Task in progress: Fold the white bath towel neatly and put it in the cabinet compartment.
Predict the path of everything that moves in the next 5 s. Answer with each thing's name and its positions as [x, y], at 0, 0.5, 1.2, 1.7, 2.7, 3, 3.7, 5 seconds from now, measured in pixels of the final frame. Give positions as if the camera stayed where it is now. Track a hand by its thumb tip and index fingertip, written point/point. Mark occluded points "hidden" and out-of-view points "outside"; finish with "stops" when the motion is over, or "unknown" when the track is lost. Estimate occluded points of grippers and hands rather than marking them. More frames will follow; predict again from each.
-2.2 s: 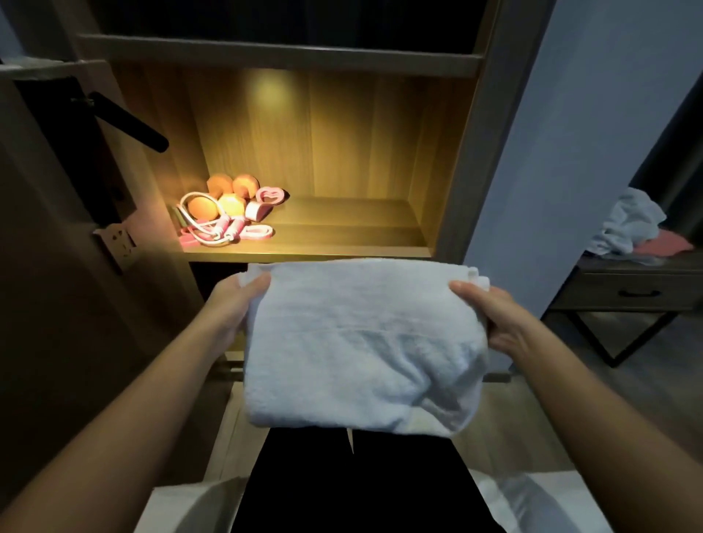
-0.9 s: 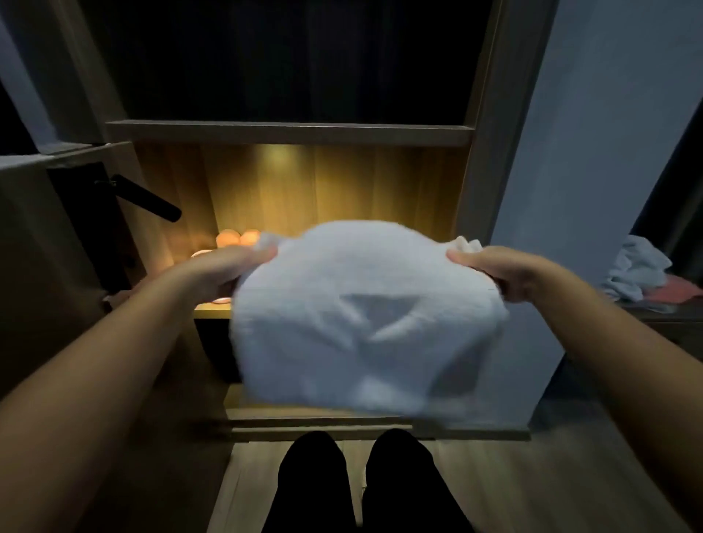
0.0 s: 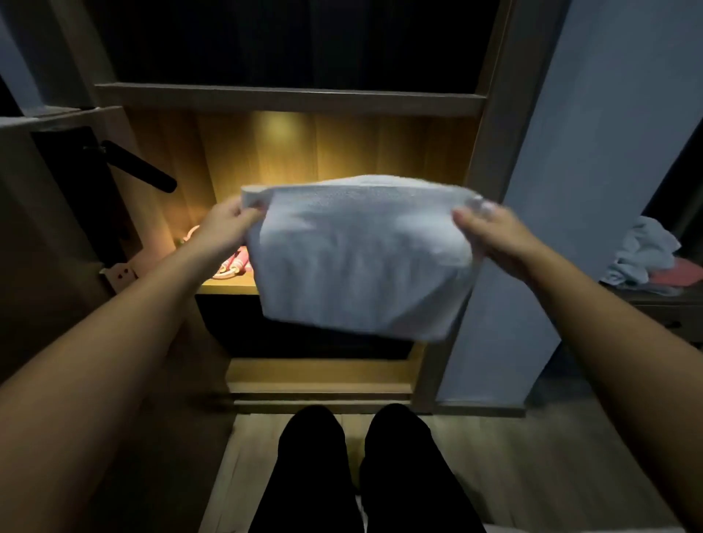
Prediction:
folded white bath towel: [362, 257] [368, 330] [362, 492] [364, 473] [355, 473] [358, 492] [361, 508] [368, 519]
left hand: [270, 211]/[276, 212] [261, 248]/[274, 254] [271, 350]/[271, 368] [284, 391]/[270, 405] [264, 461]/[260, 469] [254, 503]/[251, 514] [271, 442]/[258, 475] [279, 399]/[266, 409]
right hand: [445, 218]/[443, 219] [457, 250]/[459, 256] [443, 351]/[449, 356] [427, 391]/[443, 402] [451, 463]/[458, 478] [468, 483]/[474, 499] [446, 431]/[452, 465] [430, 398]/[443, 408]

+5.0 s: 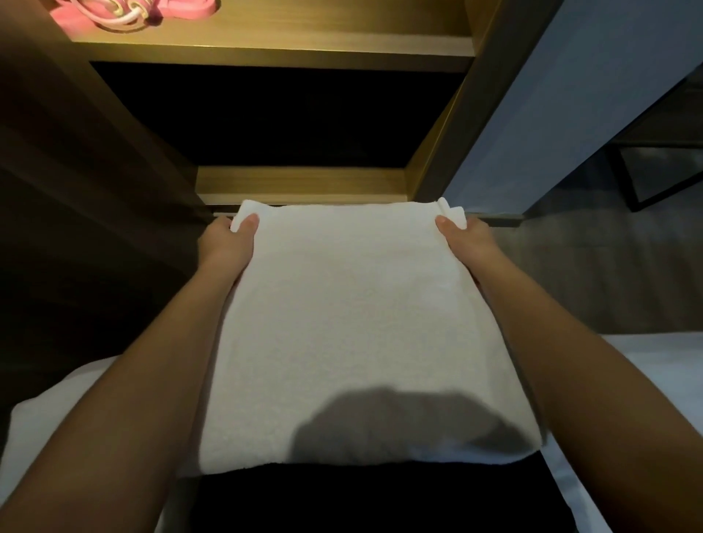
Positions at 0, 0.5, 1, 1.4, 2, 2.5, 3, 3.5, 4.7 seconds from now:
folded white bath towel: [360, 330] [355, 334] [354, 333] [353, 307] [352, 313] [355, 318] [357, 335] [356, 332] [349, 284]
left hand: [249, 217]/[236, 227] [330, 273]/[316, 235] [247, 302]/[239, 303] [240, 278]/[239, 298] [236, 325]/[229, 324] [231, 335]/[218, 327] [208, 431]/[217, 390] [216, 406]/[193, 362] [207, 252]/[221, 257]
right hand: [441, 214]/[452, 225] [378, 269]/[392, 230] [461, 296]/[466, 303] [464, 273]/[460, 295] [471, 303]/[471, 308] [484, 316]/[487, 312] [516, 399]/[492, 386] [506, 405]/[509, 347] [494, 243]/[488, 235]

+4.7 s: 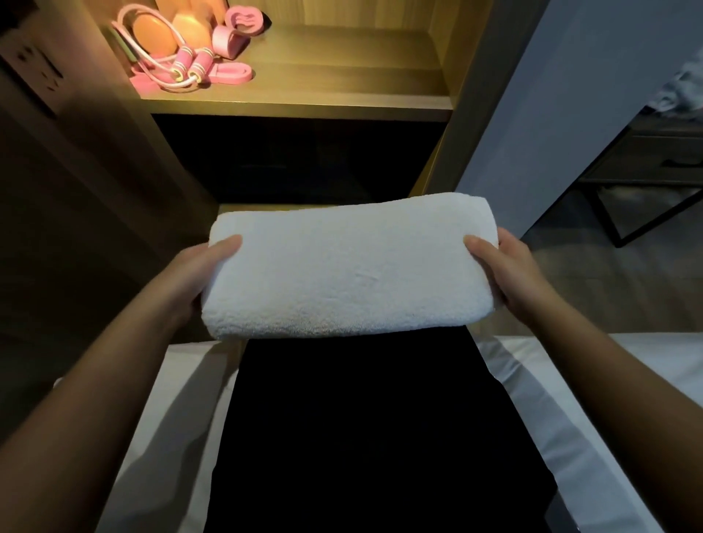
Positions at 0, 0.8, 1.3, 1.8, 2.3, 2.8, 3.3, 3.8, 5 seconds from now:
folded white bath towel: [351, 269] [350, 273] [355, 283] [354, 260] [358, 269] [351, 263] [354, 261] stops
left hand: [238, 238]/[247, 248] [234, 252]/[239, 255] [247, 261]/[244, 283] [254, 243]/[242, 253] [345, 250]/[343, 226] [306, 255]/[298, 228] [299, 309]/[301, 260] [275, 303]/[278, 261] [303, 310]/[312, 259]
right hand: [468, 234]/[465, 232] [457, 259]/[448, 252] [454, 253]/[455, 265] [448, 232]/[454, 234] [377, 249]/[377, 227] [396, 251]/[397, 226] [409, 303]/[398, 253] [429, 300]/[417, 253] [416, 296]/[401, 253]

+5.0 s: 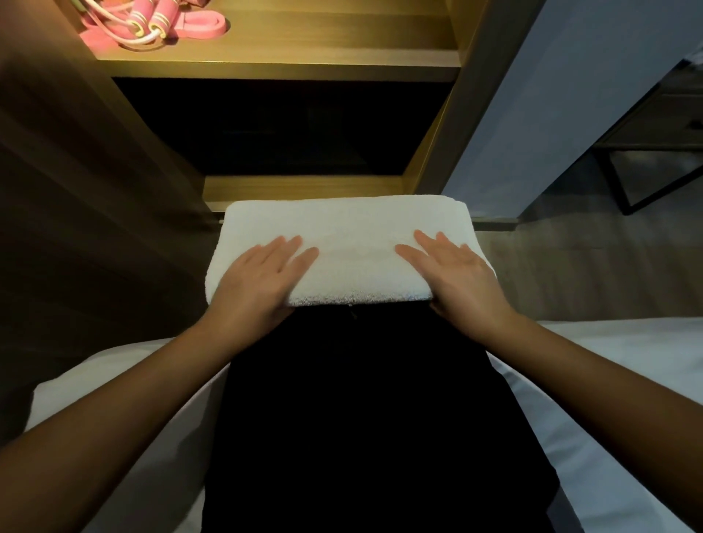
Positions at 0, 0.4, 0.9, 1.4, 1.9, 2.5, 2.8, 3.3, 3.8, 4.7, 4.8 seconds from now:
folded white bath towel: [351, 251] [353, 253] [349, 252] [342, 251] [341, 247] [341, 251] [345, 247] [345, 242] [347, 218] outside outside
left hand: [296, 308]/[304, 252] [294, 303]/[285, 249] [290, 307]/[282, 253] [270, 311]/[269, 246] [339, 284]/[356, 254] [272, 292]/[267, 262] [253, 226]/[246, 248] [255, 237]/[261, 253] [248, 205]/[247, 235] outside/[214, 1] outside
right hand: [418, 291]/[402, 244] [382, 311]/[364, 238] [380, 280]/[360, 252] [434, 283]/[431, 242] [445, 290]/[441, 252] [442, 295]/[431, 248] [445, 211]/[459, 223] [437, 232]/[443, 240] [445, 198]/[446, 207] outside/[439, 1] outside/[445, 2]

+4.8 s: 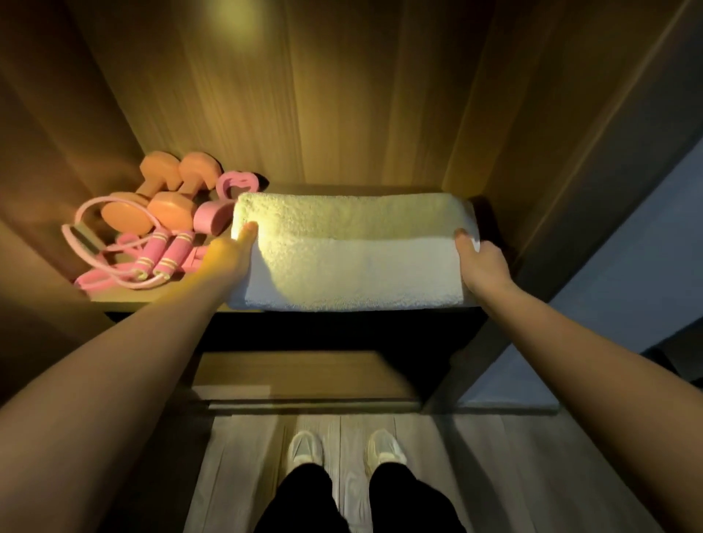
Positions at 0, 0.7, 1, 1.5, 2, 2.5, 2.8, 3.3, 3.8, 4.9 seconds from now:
folded white bath towel: [355, 252] [364, 235] [365, 230] [370, 197] [368, 183] [369, 183] [367, 181] [373, 176] stops
left hand: [248, 220]/[232, 236] [307, 223]/[281, 194] [352, 272]/[345, 222] [358, 235]/[354, 189] [357, 216]/[353, 175] [341, 216]/[344, 175] [343, 218]/[343, 176] [331, 216]/[333, 178] [321, 257]/[315, 215] [488, 303]/[464, 246]
right hand: [460, 229]/[463, 243] [446, 227]/[463, 201] [386, 275]/[390, 229] [387, 233]/[390, 200] [385, 215]/[389, 183] [413, 217]/[397, 181] [411, 218]/[396, 181] [420, 220]/[399, 185] [430, 251]/[431, 208] [512, 321]/[496, 256]

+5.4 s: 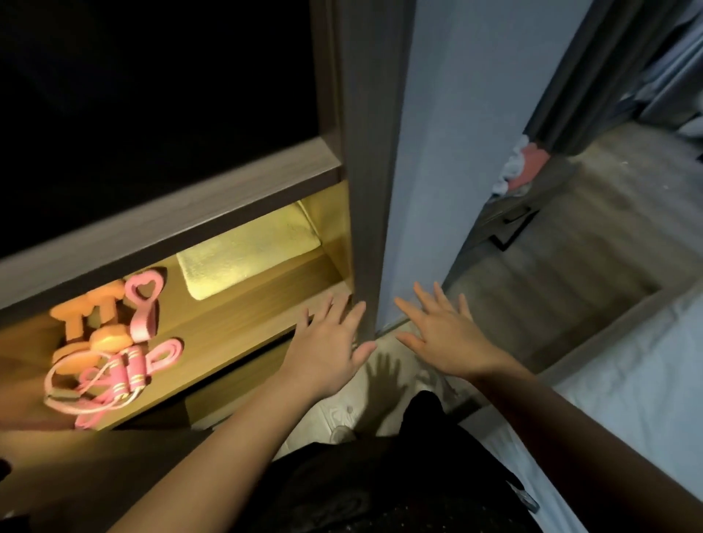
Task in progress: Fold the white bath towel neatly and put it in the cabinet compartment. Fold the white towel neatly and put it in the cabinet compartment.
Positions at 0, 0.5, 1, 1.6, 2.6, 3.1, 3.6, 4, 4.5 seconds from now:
crumpled white towel: [512, 167] [512, 167] [512, 167] [512, 167] [491, 118] outside outside outside outside
left hand: [375, 337]/[363, 297] [508, 253]/[496, 225] [576, 179]/[558, 160] [534, 146]/[513, 131] [495, 102]/[482, 112] outside outside outside outside
right hand: [396, 327]/[395, 292] [525, 254]/[525, 228] [601, 189]/[597, 165] [575, 139]/[567, 110] [504, 84]/[492, 76] outside outside outside outside

